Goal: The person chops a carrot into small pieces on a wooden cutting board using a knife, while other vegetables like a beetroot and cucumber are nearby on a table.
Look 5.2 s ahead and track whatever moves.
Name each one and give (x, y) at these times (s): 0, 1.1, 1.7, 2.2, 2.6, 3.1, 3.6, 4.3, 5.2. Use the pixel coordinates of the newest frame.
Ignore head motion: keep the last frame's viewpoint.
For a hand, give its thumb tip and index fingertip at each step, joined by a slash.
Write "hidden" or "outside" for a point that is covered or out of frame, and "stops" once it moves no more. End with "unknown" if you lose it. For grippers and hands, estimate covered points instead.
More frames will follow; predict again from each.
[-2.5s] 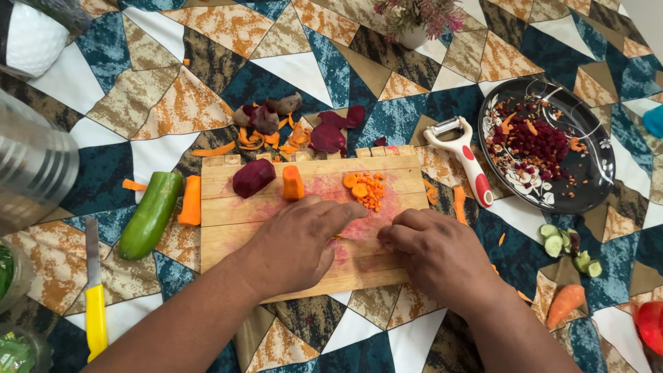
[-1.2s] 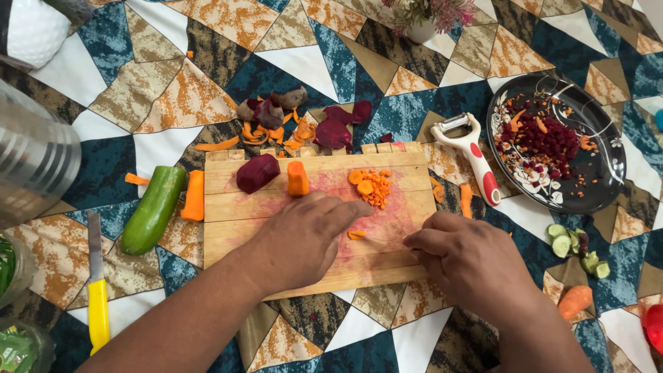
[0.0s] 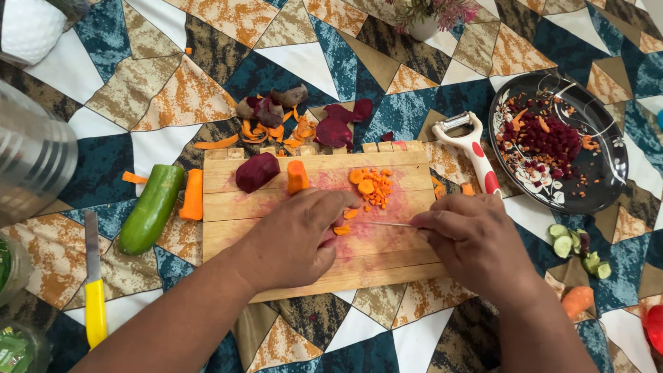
small dark-handled knife: (406, 225) (383, 228) (403, 212) (394, 214) (392, 215) (392, 216) (385, 218) (383, 223) (399, 214)
left hand: (329, 243)/(353, 201) (332, 245)/(355, 196) (339, 240)/(353, 187) (342, 248)/(357, 181) (339, 249)/(353, 176) (343, 242)/(356, 180) (341, 235)/(353, 179) (338, 238)/(359, 192) (330, 236)/(353, 184)
right hand: (427, 235)/(419, 227) (402, 241)/(391, 227) (421, 224)/(418, 215) (416, 224)/(409, 215) (416, 225)/(406, 215) (411, 223)/(404, 215) (402, 229)/(393, 215) (397, 237)/(394, 228) (419, 225)/(418, 220)

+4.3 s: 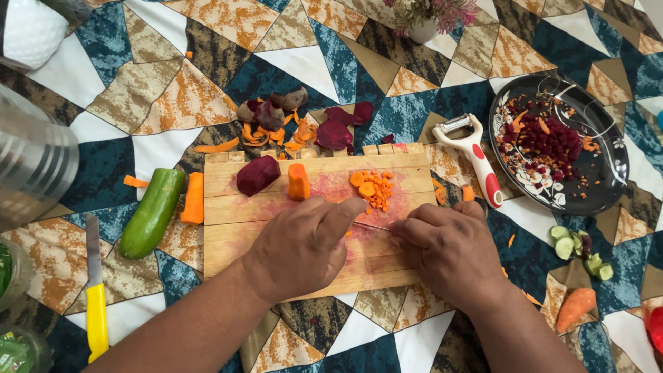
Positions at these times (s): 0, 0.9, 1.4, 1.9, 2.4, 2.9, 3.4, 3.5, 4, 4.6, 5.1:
small dark-handled knife: (383, 229) (400, 220) (386, 229) (384, 229) (378, 230) (400, 212) (397, 231) (391, 234) (394, 228) (380, 240) (373, 237)
carrot slices cut into strips: (348, 231) (343, 232) (342, 230) (341, 230) (341, 230) (344, 224) (346, 220) stops
left hand: (338, 244)/(359, 199) (331, 242)/(353, 191) (325, 227)/(339, 182) (325, 224)/(338, 180) (327, 228)/(346, 184) (342, 242)/(346, 183) (336, 239)/(343, 183) (337, 238)/(344, 183) (350, 239)/(346, 181) (349, 234)/(347, 177) (348, 231)/(345, 179)
right hand: (398, 243)/(395, 233) (420, 231)/(419, 226) (406, 240)/(400, 230) (405, 242)/(399, 231) (398, 244)/(390, 233) (418, 225)/(414, 216) (410, 248)/(410, 235) (400, 252)/(403, 238) (404, 246)/(403, 233) (392, 259)/(390, 243) (383, 256)/(381, 242)

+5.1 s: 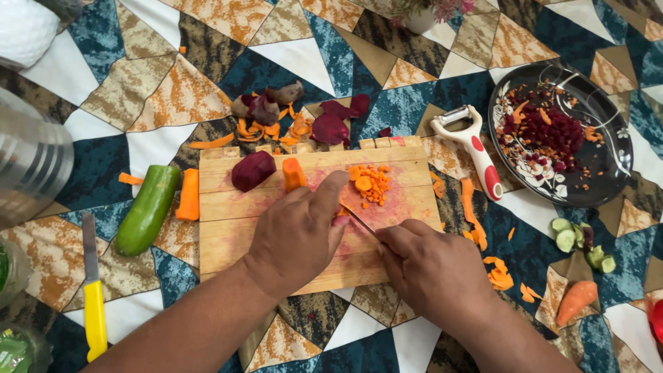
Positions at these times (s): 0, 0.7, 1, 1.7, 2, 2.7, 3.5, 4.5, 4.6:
small dark-handled knife: (371, 230) (375, 238) (396, 228) (374, 235) (376, 236) (371, 229) (396, 235) (381, 228) (380, 230)
right hand: (381, 250)/(380, 235) (386, 260)/(387, 245) (413, 254)/(410, 238) (390, 260)/(386, 243) (388, 257)/(386, 242) (390, 252)/(389, 240) (412, 254)/(409, 239) (395, 251)/(395, 237) (392, 253)/(391, 234)

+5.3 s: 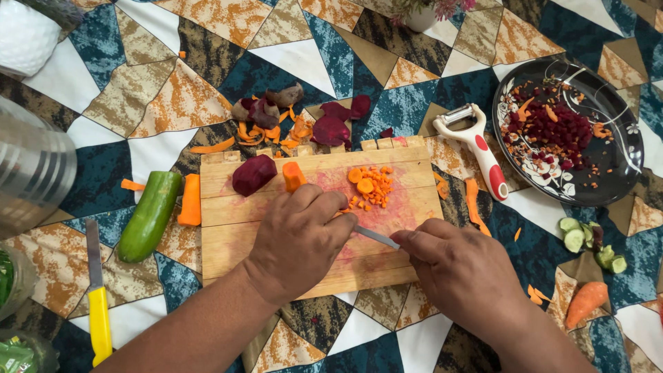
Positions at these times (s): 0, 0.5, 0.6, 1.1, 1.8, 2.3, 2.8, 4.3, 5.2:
small dark-handled knife: (385, 240) (389, 241) (387, 242) (399, 223) (385, 225) (411, 205) (400, 214) (388, 215) (377, 221)
carrot slices cut into strips: (343, 212) (355, 239) (356, 236) (360, 221) hidden hidden hidden hidden hidden
round carrot slice: (365, 185) (365, 185) (365, 185) (365, 185) (365, 185) (365, 185) hidden (338, 206) (337, 206)
left hand: (345, 231)/(349, 221) (356, 248)/(351, 233) (359, 250)/(349, 237) (350, 235)/(352, 202) (331, 221)/(343, 184) (340, 227)/(348, 175) (343, 230)/(350, 173) (339, 222)/(333, 172) (338, 221)/(331, 171)
right hand: (413, 254)/(396, 239) (423, 258)/(404, 241) (421, 257)/(401, 241) (428, 231)/(418, 224) (397, 238)/(403, 232) (425, 220)/(427, 214) (416, 230)/(419, 223) (408, 233)/(406, 221) (396, 238)/(392, 229)

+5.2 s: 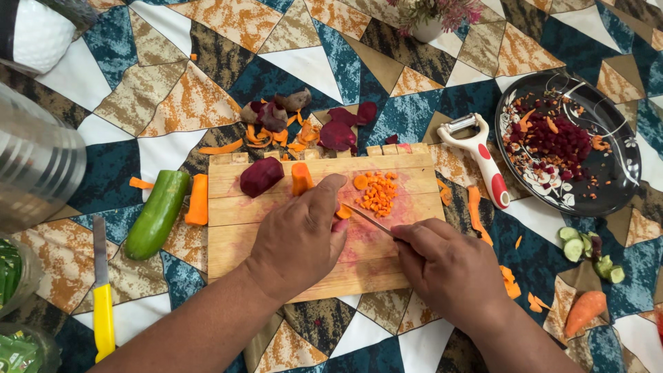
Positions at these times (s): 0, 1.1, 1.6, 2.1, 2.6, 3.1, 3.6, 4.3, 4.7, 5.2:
small dark-handled knife: (381, 227) (372, 235) (368, 229) (390, 230) (374, 232) (377, 238) (379, 239) (366, 233) (371, 241) (393, 240)
right hand: (400, 244)/(396, 235) (385, 262)/(381, 246) (384, 258)/(379, 240) (406, 257)/(403, 242) (390, 259)/(387, 248) (397, 268)/(390, 249) (397, 267)/(390, 247) (381, 259)/(377, 244) (387, 269)/(383, 251) (406, 266)/(407, 248)

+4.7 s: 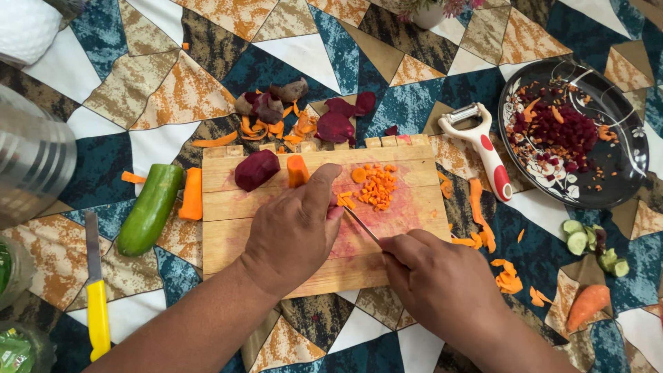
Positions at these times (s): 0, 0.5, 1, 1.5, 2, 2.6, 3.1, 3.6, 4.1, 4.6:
small dark-handled knife: (371, 234) (393, 234) (383, 228) (383, 227) (392, 234) (397, 230) (386, 232) (380, 231) (392, 241) (382, 238)
left hand: (338, 213)/(334, 168) (339, 216)/(334, 169) (344, 224)/(352, 180) (346, 221)/(351, 176) (346, 223)/(352, 181) (350, 226)/(351, 179) (351, 225)/(345, 177) (349, 223)/(347, 177) (344, 224)/(343, 178) (345, 221)/(339, 173)
right hand: (387, 264)/(383, 245) (407, 260)/(408, 242) (397, 255)/(396, 236) (399, 255)/(396, 234) (409, 258)/(407, 238) (418, 253)/(411, 232) (407, 258)/(401, 238) (403, 262)/(396, 243) (412, 268)/(407, 250) (404, 268)/(399, 247)

